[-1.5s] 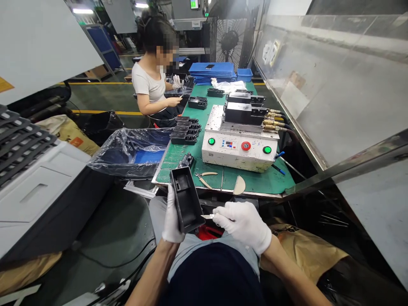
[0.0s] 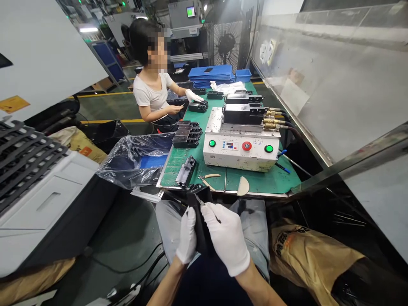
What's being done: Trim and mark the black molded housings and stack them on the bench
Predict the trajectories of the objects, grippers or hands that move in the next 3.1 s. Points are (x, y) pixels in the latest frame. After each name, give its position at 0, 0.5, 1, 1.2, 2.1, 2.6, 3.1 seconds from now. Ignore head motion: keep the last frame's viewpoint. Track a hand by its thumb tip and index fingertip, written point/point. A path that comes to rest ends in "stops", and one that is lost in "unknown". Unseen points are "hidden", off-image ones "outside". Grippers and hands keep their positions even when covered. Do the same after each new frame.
cream-handled trimming knife: (201, 204) (204, 203) (210, 201) (213, 202) (211, 190) stops
right hand: (205, 207)/(200, 220) (206, 205)/(203, 218) (213, 203)/(208, 215) (215, 202)/(209, 215) (211, 186)/(224, 203) stops

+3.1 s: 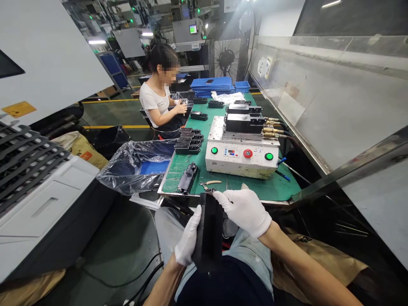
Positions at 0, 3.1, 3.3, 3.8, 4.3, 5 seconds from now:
black molded housing: (209, 231) (200, 233) (197, 241) (203, 242) (216, 231) (218, 238)
cream-handled trimming knife: (214, 195) (236, 196) (247, 183) (244, 190) stops
blue marker pen: (282, 160) (282, 160) (282, 160) (289, 162) (278, 173) (241, 194)
left hand: (201, 204)/(214, 204) (194, 215)/(205, 220) (192, 229)/(200, 230) (200, 237)/(204, 235) (220, 244)/(213, 221) (221, 254)/(216, 223)
right hand: (216, 192)/(227, 207) (235, 192)/(234, 198) (246, 186)/(246, 184) (277, 166)/(288, 165) (281, 165)/(270, 174) (244, 185)/(238, 197)

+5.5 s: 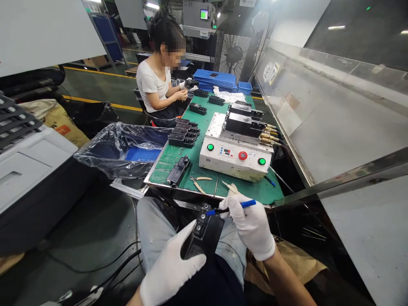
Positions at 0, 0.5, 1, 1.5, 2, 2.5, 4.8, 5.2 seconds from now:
black molded housing: (204, 235) (204, 232) (203, 231) (190, 193) (189, 193) (185, 188) (158, 243) (176, 237)
blue marker pen: (232, 207) (230, 220) (225, 224) (205, 251) (217, 241) (215, 238) (214, 192) (228, 187)
left hand: (203, 253)/(204, 218) (205, 248)/(205, 215) (207, 238)/(205, 212) (195, 190)/(190, 181) (193, 187)/(189, 179) (188, 183)/(184, 176) (175, 223)/(177, 234) (177, 215)/(187, 217)
right hand: (228, 196)/(221, 206) (223, 210)/(217, 218) (220, 217)/(216, 224) (202, 245)/(193, 240) (214, 239)/(208, 234) (212, 234)/(204, 231) (204, 186)/(200, 190) (221, 182)/(215, 185)

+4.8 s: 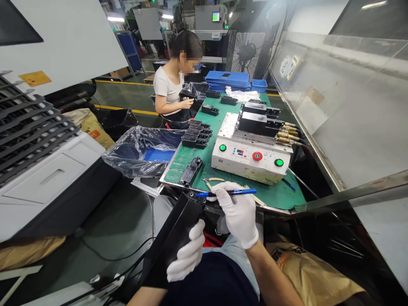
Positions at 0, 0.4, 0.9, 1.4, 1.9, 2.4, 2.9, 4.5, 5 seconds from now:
black molded housing: (172, 240) (190, 236) (188, 195) (191, 147) (188, 147) stops
black molded housing: (191, 171) (191, 171) (191, 171) (191, 171) (183, 170) (175, 176) (164, 177) hidden hidden
blue marker pen: (227, 193) (243, 189) (249, 194) (262, 214) (216, 215) (207, 228) (211, 226) (233, 185) (233, 181)
left hand: (188, 222)/(190, 234) (190, 214)/(200, 217) (193, 193)/(187, 176) (193, 148)/(194, 144) (188, 167)/(188, 163) (187, 171)/(183, 161) (157, 169)/(179, 166) unknown
right hand: (216, 186)/(213, 190) (234, 183)/(228, 186) (238, 188)/(231, 192) (255, 208)/(249, 211) (211, 213)/(204, 205) (201, 224)/(192, 216) (206, 221)/(199, 216) (223, 181)/(219, 184) (221, 176)/(218, 179)

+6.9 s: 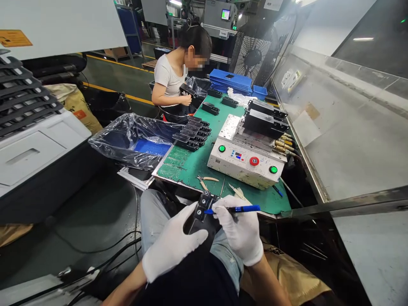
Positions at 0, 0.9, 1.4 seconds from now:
black molded housing: (203, 223) (191, 200) (188, 169)
blue marker pen: (233, 210) (202, 260) (235, 245)
left hand: (209, 228)/(207, 201) (194, 189)/(194, 180) (190, 171)/(187, 160)
right hand: (217, 205)/(214, 209) (192, 251)/(184, 244) (226, 238)/(221, 234)

